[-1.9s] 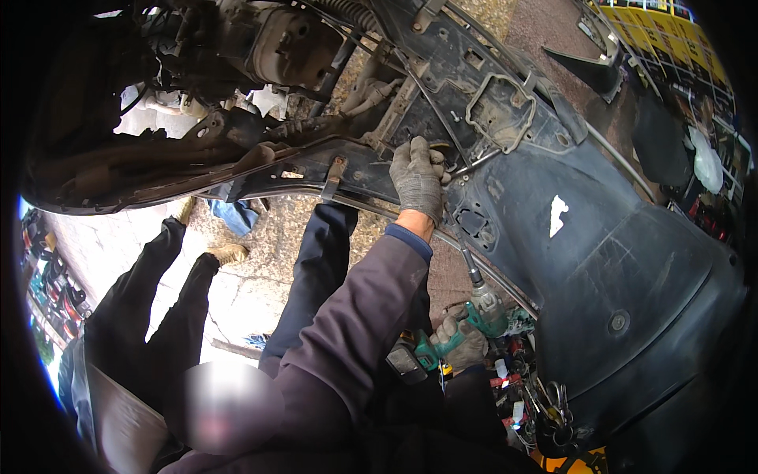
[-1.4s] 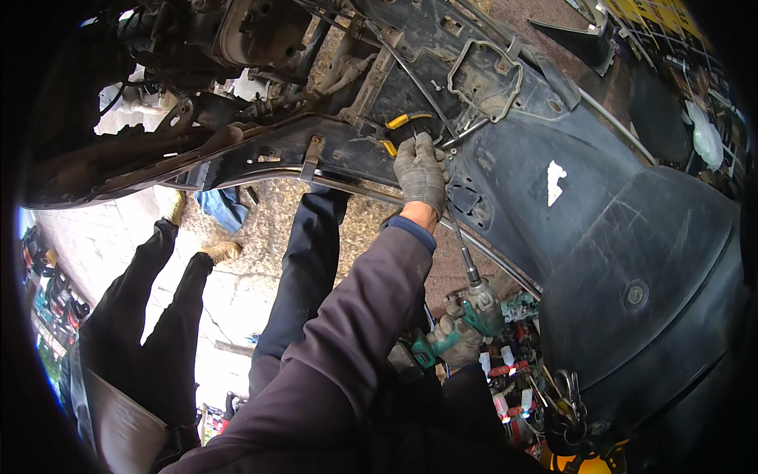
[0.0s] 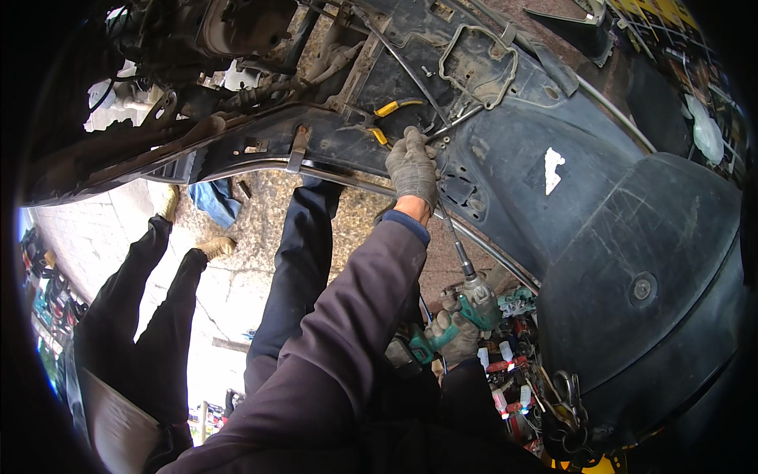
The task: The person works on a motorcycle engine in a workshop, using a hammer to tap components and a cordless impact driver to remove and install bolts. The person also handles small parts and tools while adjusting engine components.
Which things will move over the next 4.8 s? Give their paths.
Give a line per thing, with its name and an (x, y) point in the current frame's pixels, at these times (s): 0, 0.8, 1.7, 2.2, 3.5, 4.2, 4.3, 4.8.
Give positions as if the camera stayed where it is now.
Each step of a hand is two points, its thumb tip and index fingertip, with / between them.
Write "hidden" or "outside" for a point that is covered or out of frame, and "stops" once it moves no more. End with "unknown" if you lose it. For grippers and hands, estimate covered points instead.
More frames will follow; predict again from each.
green cordless impact driver with extension: (477, 303) hidden hidden (458, 261) (417, 245) (407, 249) (404, 248) (343, 203)
small copper-brown socket bit: (431, 136) (355, 134) (256, 113) (238, 126) (272, 180) (283, 188) (281, 186) hidden
left hand: (415, 131)/(423, 140) (372, 131)/(381, 136) (280, 112)/(286, 112) (261, 122)/(272, 116) (289, 180)/(298, 172) (298, 190)/(308, 189) (301, 190)/(310, 188) (253, 199)/(257, 199)

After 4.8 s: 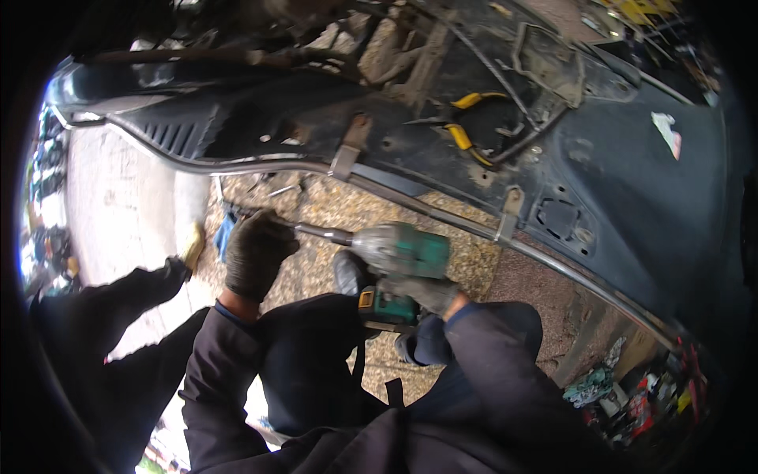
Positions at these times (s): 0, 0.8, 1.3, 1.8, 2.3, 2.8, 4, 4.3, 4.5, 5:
green cordless impact driver with extension: (403, 251) (385, 233) stops
left hand: (279, 224)/(285, 228) (318, 255)/(314, 255) (169, 130)/(173, 127) (193, 98)/(191, 102) (188, 97)/(190, 106) (187, 97)/(187, 104) (177, 90)/(176, 91) (175, 98)/(180, 103) (174, 107)/(178, 110) (184, 113)/(172, 118)
right hand: (384, 289)/(373, 258) (372, 251)/(375, 243) (328, 21)/outside (280, 15)/outside (286, 12)/outside (281, 8)/outside (352, 241)/(353, 228) (377, 258)/(377, 245) (385, 266)/(387, 253) (404, 292)/(402, 274)

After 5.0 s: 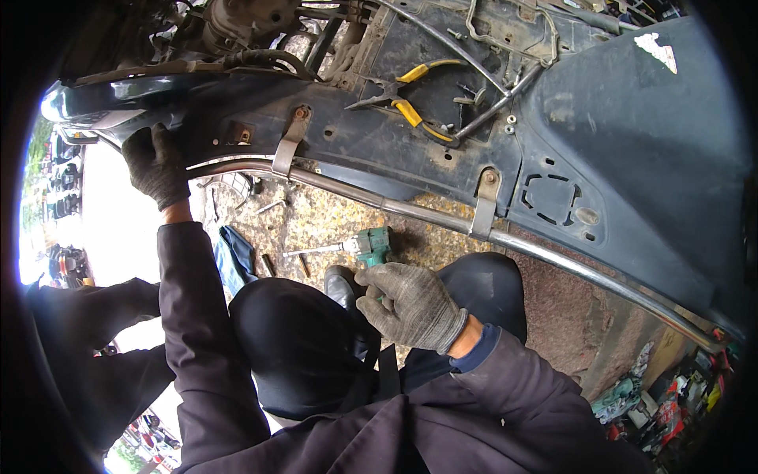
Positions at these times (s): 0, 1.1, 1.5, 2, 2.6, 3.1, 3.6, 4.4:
green cordless impact driver with extension: (370, 244) (370, 244) (370, 244) (370, 244) (364, 233) (359, 230) (370, 230) (252, 246)
left hand: (157, 127)/(149, 133) (185, 124)/(178, 124) (171, 122)/(168, 123) (277, 259)/(277, 261) (301, 259)/(300, 266) (293, 238)/(294, 240) (296, 233)/(300, 236) (204, 166)/(213, 170)
right hand: (364, 300)/(361, 279) (414, 254)/(421, 238) (400, 243)/(408, 229) (403, 261)/(405, 266) (380, 270)/(381, 263) (377, 269)/(375, 262) (382, 265)/(380, 259) (316, 293)/(332, 284)

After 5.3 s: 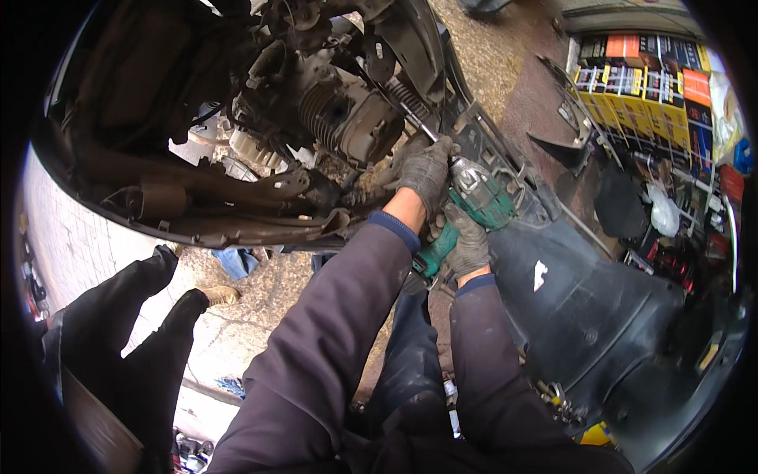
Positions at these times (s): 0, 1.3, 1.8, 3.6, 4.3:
green cordless impact driver with extension: (480, 193) (467, 154) (472, 166) (467, 164) (445, 257)
left hand: (449, 141)/(450, 143) (419, 115)/(425, 119) (427, 128)/(431, 134) (420, 131)/(424, 137) (416, 227)/(408, 228)
right hand: (452, 209)/(445, 204) (436, 184)/(431, 178) (438, 196)/(431, 184) (436, 193)/(429, 193) (415, 268)/(413, 252)

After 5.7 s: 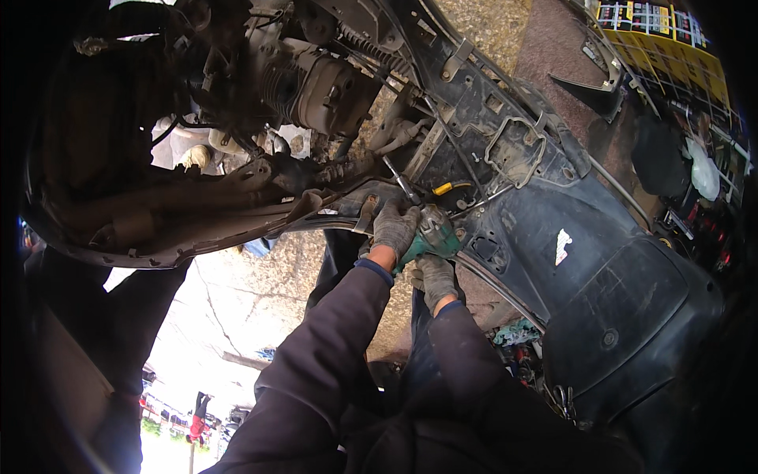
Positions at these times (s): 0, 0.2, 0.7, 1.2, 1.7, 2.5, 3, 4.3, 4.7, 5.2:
green cordless impact driver with extension: (435, 232) (430, 237) (433, 249) (399, 256) (387, 244) (391, 256) stops
L-shaped steel socket wrench: (483, 201) (483, 201) (483, 201) (483, 201) (483, 201) (483, 201) (483, 201) (483, 201) (477, 165) hidden
left hand: (413, 209)/(405, 208) (416, 212)/(405, 211) (429, 224)/(411, 216) (400, 273)/(401, 270) (383, 246)/(383, 242) (179, 308)/(174, 281) (48, 220)/(38, 203) stops
right hand: (420, 255)/(418, 255) (413, 264)/(411, 266) (420, 268)/(419, 271) (420, 279)/(413, 275) (389, 274)/(397, 261) (361, 69)/(361, 54) (359, 48)/(358, 44) (401, 76)/(393, 66) (497, 180)/(497, 178) (352, 72)/(373, 52)

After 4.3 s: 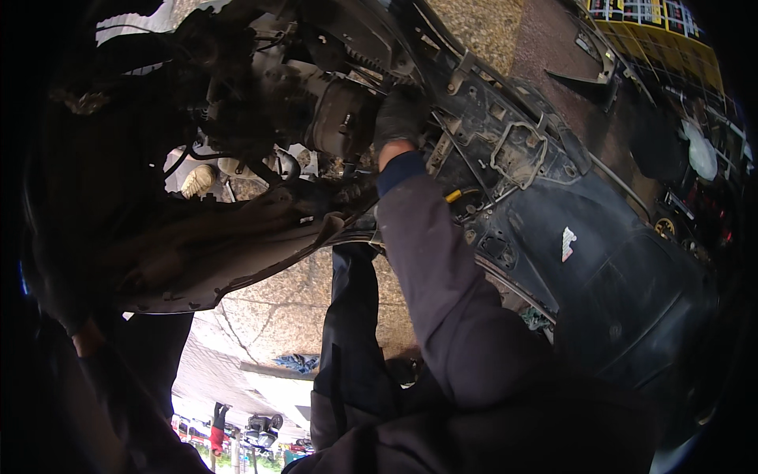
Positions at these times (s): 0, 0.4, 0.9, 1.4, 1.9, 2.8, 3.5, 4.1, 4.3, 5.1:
L-shaped steel socket wrench: (488, 203) (483, 170) hidden hidden hidden (502, 190) (493, 223) hidden hidden hidden
left hand: (55, 256)/(42, 244) (58, 258)/(45, 247) (55, 243)/(35, 230) (57, 241)/(40, 228) (46, 245)/(34, 226) (60, 235)/(49, 221) (143, 332)/(124, 303) (479, 413)/(480, 408) (504, 401)/(505, 396) (588, 370)/(588, 367)
right hand: (404, 86)/(395, 76) (503, 184)/(503, 182) (363, 95)/(378, 70) (348, 73)/(346, 70) (354, 82)/(356, 78) (514, 213)/(507, 210) (474, 327)/(474, 331) (497, 391)/(492, 387) (488, 390)/(485, 386) (514, 412)/(512, 411)

